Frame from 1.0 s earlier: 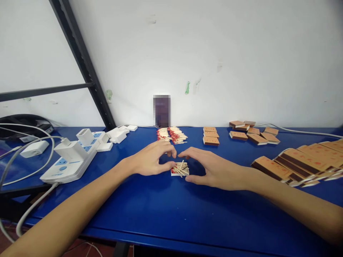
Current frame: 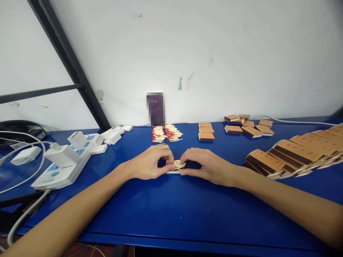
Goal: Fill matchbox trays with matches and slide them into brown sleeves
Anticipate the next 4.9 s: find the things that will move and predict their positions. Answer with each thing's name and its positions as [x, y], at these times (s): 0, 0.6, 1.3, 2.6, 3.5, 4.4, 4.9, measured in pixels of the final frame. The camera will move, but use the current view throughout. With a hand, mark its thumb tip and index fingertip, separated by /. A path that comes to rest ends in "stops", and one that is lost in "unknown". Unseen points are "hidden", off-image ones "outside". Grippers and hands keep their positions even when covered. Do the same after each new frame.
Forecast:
right hand: [181, 173]/[180, 168] [184, 173]/[185, 170] [181, 166]/[183, 169] [184, 158]/[182, 160] [185, 165]/[180, 160] [181, 165]/[180, 161] [180, 162]/[180, 161]

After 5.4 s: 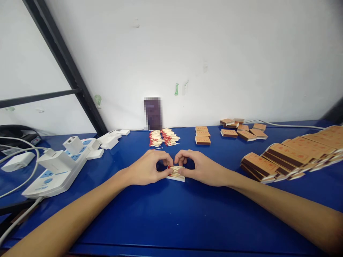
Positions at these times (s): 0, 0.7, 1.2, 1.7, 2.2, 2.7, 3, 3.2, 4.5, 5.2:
left hand: [172, 171]/[172, 170] [170, 171]/[173, 173] [174, 181]/[171, 174] [174, 177]/[173, 175] [175, 172]/[171, 170] [174, 171]/[173, 171] [173, 170]/[173, 171] [174, 172]/[174, 172] [173, 168]/[174, 172] [161, 156]/[160, 156]
right hand: [178, 170]/[177, 166] [179, 169]/[180, 169] [181, 168]/[182, 172] [180, 167]/[180, 169] [179, 166]/[178, 167] [183, 170]/[180, 172] [180, 167]/[182, 172] [180, 171]/[180, 173] [179, 169]/[179, 171] [181, 169]/[178, 169]

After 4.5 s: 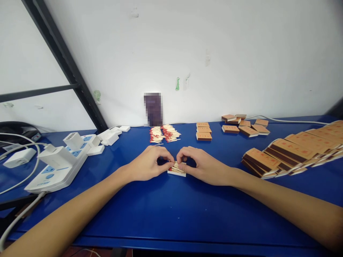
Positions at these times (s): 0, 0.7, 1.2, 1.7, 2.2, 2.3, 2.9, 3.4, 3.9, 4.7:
white matchbox tray with matches: [177, 169] [177, 168] [177, 168] [176, 168] [175, 161] [175, 162] [175, 161] [175, 162] stops
red-tipped match: hidden [162, 150] [169, 154] hidden hidden hidden hidden hidden hidden hidden
red-tipped match: hidden hidden hidden [161, 149] [169, 152] hidden hidden hidden hidden hidden
left hand: [174, 164]/[175, 167] [161, 152]/[161, 152] [166, 155]/[163, 158] [165, 151]/[164, 152] [166, 151]/[165, 155] [172, 157]/[170, 161] [155, 146]/[153, 148] [170, 159]/[169, 162] [167, 155]/[161, 160] [163, 148]/[156, 155]
right hand: [179, 165]/[179, 166] [182, 165]/[179, 164] [181, 171]/[175, 157] [183, 174]/[177, 162] [181, 167]/[177, 158] [181, 167]/[177, 157] [181, 167]/[177, 159] [180, 168]/[179, 158] [180, 166]/[177, 168] [178, 164]/[176, 164]

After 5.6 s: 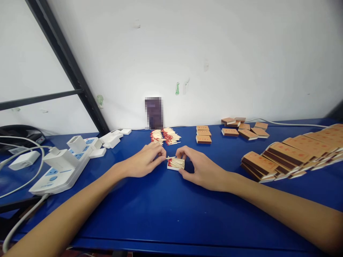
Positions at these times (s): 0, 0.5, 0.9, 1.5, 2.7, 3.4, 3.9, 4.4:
left hand: [166, 156]/[163, 161] [170, 157]/[168, 160] [166, 157]/[165, 161] [171, 160]/[171, 158] [160, 150]/[160, 151] [173, 167]/[172, 161] [172, 161]/[173, 163] [171, 171]/[174, 164]

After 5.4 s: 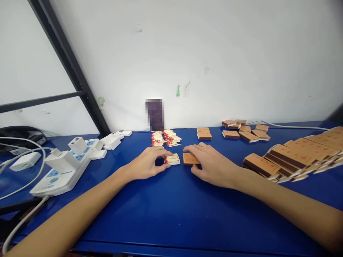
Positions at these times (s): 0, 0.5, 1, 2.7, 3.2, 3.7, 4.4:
brown matchbox sleeve: [191, 159] [187, 157] [186, 162] hidden [256, 156] [263, 159] [263, 159]
empty white matchbox tray: hidden hidden hidden hidden hidden [123, 139] [132, 133]
left hand: [170, 166]/[176, 157] [170, 164]/[176, 158] [169, 165]/[176, 160] [132, 138]/[127, 134] [123, 141]/[125, 135] [122, 142]/[127, 135] [134, 136]/[134, 127]

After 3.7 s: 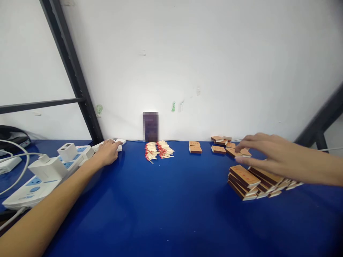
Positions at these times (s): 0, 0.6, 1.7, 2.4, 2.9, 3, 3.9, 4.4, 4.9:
empty white matchbox tray: [117, 147] [127, 142] [166, 195] [166, 194] [166, 194] [166, 194] [165, 194] [168, 192] [169, 191]
brown matchbox sleeve: [196, 150] [196, 150] [194, 151] [192, 159] stops
bunch of brown matchbox sleeves: [238, 151] [238, 149] [219, 154] stops
red-tipped match: [151, 161] [151, 161] [151, 161] [151, 161] [163, 172] [167, 188] [169, 194] stops
left hand: [115, 151]/[121, 143] [129, 146]/[130, 137] [167, 207]/[162, 191] [150, 159]/[151, 160] [159, 172]/[158, 174] [162, 186]/[162, 187] [150, 156]/[144, 161] [149, 158]/[148, 161] [145, 160]/[147, 158]
right hand: [237, 157]/[236, 155] [221, 136]/[230, 138] [186, 165]/[183, 151] [182, 173]/[174, 170] [178, 202]/[171, 181] [177, 208]/[171, 187] [172, 204]/[167, 198] [177, 196]/[175, 201] [180, 195]/[175, 197]

